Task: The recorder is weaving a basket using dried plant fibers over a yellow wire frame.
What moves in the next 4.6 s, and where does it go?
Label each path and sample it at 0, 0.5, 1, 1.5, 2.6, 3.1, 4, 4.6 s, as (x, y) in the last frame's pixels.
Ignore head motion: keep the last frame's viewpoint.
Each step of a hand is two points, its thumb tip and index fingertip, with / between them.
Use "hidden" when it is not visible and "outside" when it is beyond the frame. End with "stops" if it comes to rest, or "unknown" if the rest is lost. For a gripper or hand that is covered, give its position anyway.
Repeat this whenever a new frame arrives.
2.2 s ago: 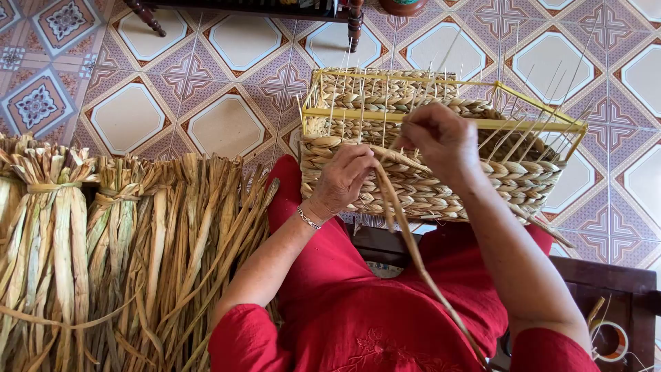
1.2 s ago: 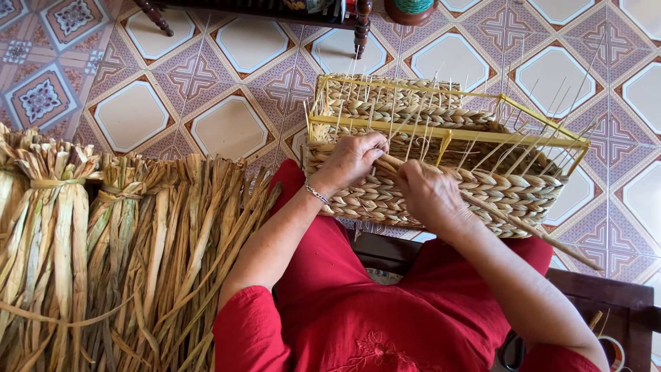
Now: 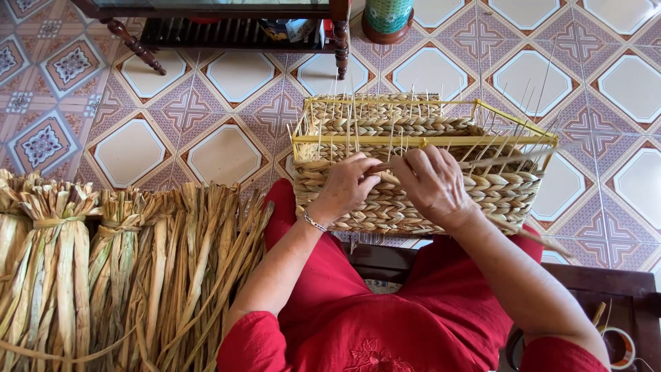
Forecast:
short dried fiber strand: (501, 223) (432, 224) (492, 222) (529, 210) (498, 213) (491, 196) (488, 212) (444, 216)
thin dried fiber strand: (485, 162) (495, 190) hidden hidden hidden hidden hidden (513, 201)
left hand: (379, 179)/(378, 168) (376, 177)/(377, 161) (380, 155)/(380, 135) (377, 173)/(393, 156) (391, 157)/(393, 143) (389, 175)/(404, 163) (395, 176)/(392, 176) (321, 172)/(317, 163)
right hand: (401, 167)/(395, 158) (403, 175)/(415, 164) (410, 184)/(416, 182) (428, 184)/(444, 184) (413, 189)/(431, 182) (420, 200)/(421, 196) (410, 170)/(426, 173) (463, 186)/(486, 189)

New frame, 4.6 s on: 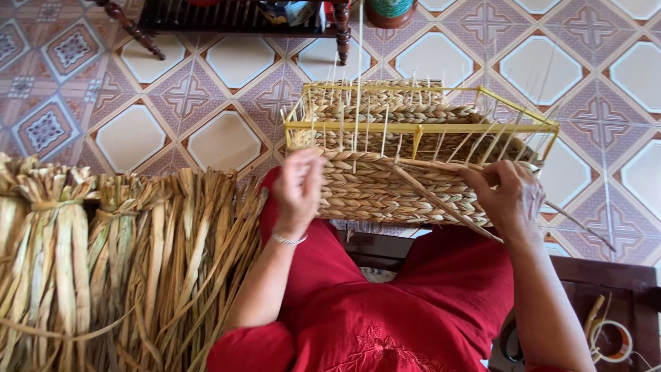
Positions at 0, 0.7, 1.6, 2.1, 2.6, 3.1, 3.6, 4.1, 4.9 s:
woven basket with yellow wire frame: (415, 157) (417, 154) (408, 160) (405, 163) (410, 168) (398, 158) stops
black scissors: hidden hidden (532, 346) (532, 346) (532, 346) (532, 346) (532, 346) (581, 323) (539, 244)
long dried fiber strand: hidden (243, 237) (545, 215) (571, 208) (511, 219) (516, 235) (469, 210) (476, 219) (455, 219)
short dried fiber strand: (446, 207) (446, 207) (446, 207) (452, 218) (450, 220) hidden hidden hidden hidden
thin dried fiber strand: (516, 189) (528, 184) (501, 175) stops
left hand: (319, 160)/(315, 150) (247, 228)/(242, 227) (370, 189)/(368, 178) (389, 168)/(388, 158) (388, 184)/(382, 173) (442, 201)/(445, 193) (431, 169)/(435, 167) (430, 163)/(434, 162) (441, 178)/(448, 172)
right hand: (464, 173)/(488, 177) (465, 168)/(488, 173) outside (459, 167)/(464, 150) (430, 180)/(438, 171) (462, 210)/(472, 202) (552, 332)/(552, 333) (512, 325)/(536, 323) (456, 251)/(496, 208)

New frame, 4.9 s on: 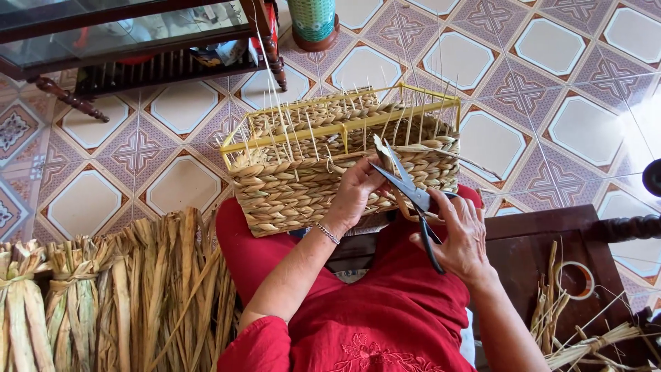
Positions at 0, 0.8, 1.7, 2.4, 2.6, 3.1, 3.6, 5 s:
black scissors: (414, 198) (403, 208) (520, 255) (464, 241) stops
long dried fiber strand: (405, 207) (401, 213) (421, 220) (422, 198) (451, 197) (444, 180) (430, 158) (425, 181)
short dried fiber strand: hidden (421, 212) (421, 212) (421, 212) (421, 212) (371, 192) hidden (335, 95)
thin dried fiber strand: (439, 153) (439, 153) (439, 153) (439, 153) (439, 153) (445, 158) (454, 156) hidden
left hand: (383, 172)/(388, 166) (383, 167)/(389, 165) (355, 176)/(350, 160) (342, 184)/(343, 181) (354, 189)/(355, 187) (335, 170)/(332, 159) (334, 176)/(328, 176) (337, 176)/(335, 157)
right hand: (411, 236)/(433, 187) (401, 235)/(421, 199) (519, 263)/(544, 261) (506, 234)/(513, 232) (406, 204)/(405, 181) (366, 160)/(376, 157) (335, 169)/(353, 161) (351, 156)/(357, 160)

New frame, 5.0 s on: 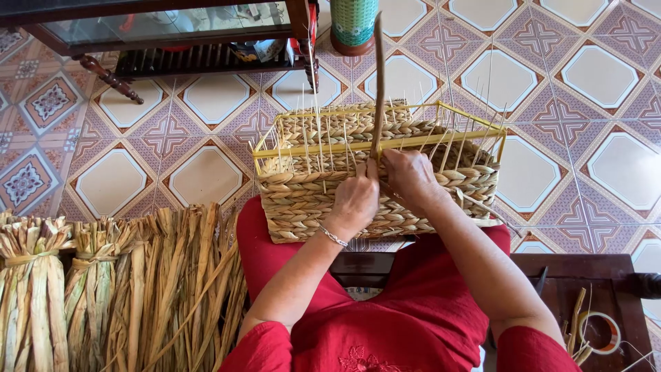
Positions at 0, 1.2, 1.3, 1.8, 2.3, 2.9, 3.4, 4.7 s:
long dried fiber strand: (460, 196) (461, 212) (466, 217) (460, 218) (462, 218) (432, 214) (420, 194) (502, 198)
short dried fiber strand: (379, 98) (407, 156) (400, 161) (386, 158) (371, 156) (466, 182) (465, 177) hidden
left hand: (368, 180)/(368, 160) (375, 160)/(378, 160) (376, 166)/(379, 168) (387, 165)/(379, 174) (388, 167)/(379, 175) (390, 160)/(379, 157) (396, 168)/(389, 172) (394, 164)/(389, 165)
right hand: (384, 161)/(389, 166) (413, 160)/(417, 157) (413, 168)/(416, 160) (409, 169)/(406, 174) (397, 162)/(403, 167) (489, 184)/(475, 181) (418, 202)/(426, 194) (414, 176)/(427, 168)

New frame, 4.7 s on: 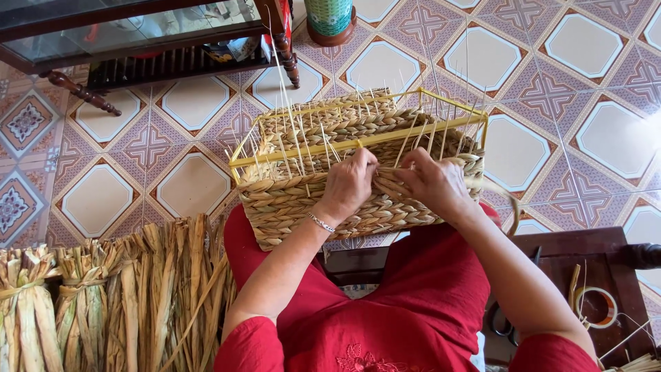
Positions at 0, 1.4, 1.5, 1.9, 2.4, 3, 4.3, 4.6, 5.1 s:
woven basket with yellow wire frame: (358, 170) (357, 170) (358, 171) (356, 167) (353, 169) (352, 169) (345, 170) (350, 168) (352, 171)
long dried fiber strand: (485, 187) (449, 199) (440, 196) (408, 185) (428, 175) (506, 152) (461, 170) (466, 171) (460, 196)
left hand: (377, 162)/(371, 163) (396, 172)/(392, 161) (392, 175)/(388, 173) (390, 158)/(384, 158) (387, 156)/(394, 148) (409, 190)/(402, 177) (403, 158)/(404, 146) (406, 157)/(412, 152) (426, 184)/(417, 168)
right hand: (397, 172)/(409, 163) (409, 165)/(417, 161) (403, 167)/(417, 162) (404, 170)/(422, 167) (421, 191)/(426, 177) (423, 153)/(428, 152) (482, 167)/(507, 158) (429, 202)/(434, 177) (438, 155)/(437, 148)

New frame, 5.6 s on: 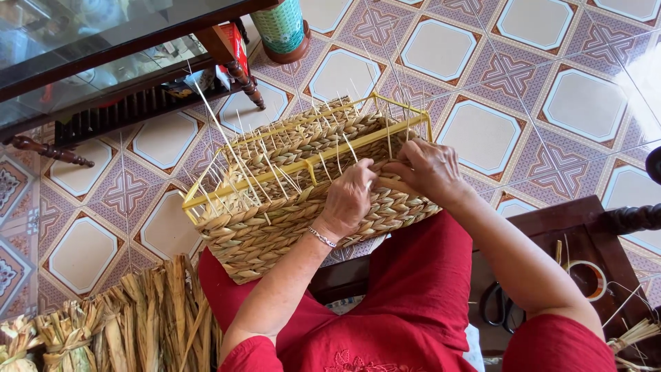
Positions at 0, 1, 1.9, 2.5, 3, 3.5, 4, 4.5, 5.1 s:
long dried fiber strand: (401, 186) (492, 162) (476, 171) (419, 164) (492, 246) (458, 187) (468, 204) (464, 193) (447, 182)
left hand: (368, 174)/(369, 175) (385, 179)/(394, 157) (381, 169)/(383, 161) (385, 152)/(390, 144) (399, 180)/(408, 150) (406, 169)/(407, 140) (400, 159)/(393, 158) (322, 198)/(311, 186) (192, 212)/(190, 203)
right hand: (386, 169)/(409, 160) (417, 148)/(424, 150) (398, 159)/(415, 151) (427, 183)/(424, 168) (421, 165)/(418, 155) (418, 154)/(425, 150) (413, 160)/(427, 154) (424, 154)/(433, 154) (428, 150)/(435, 150)

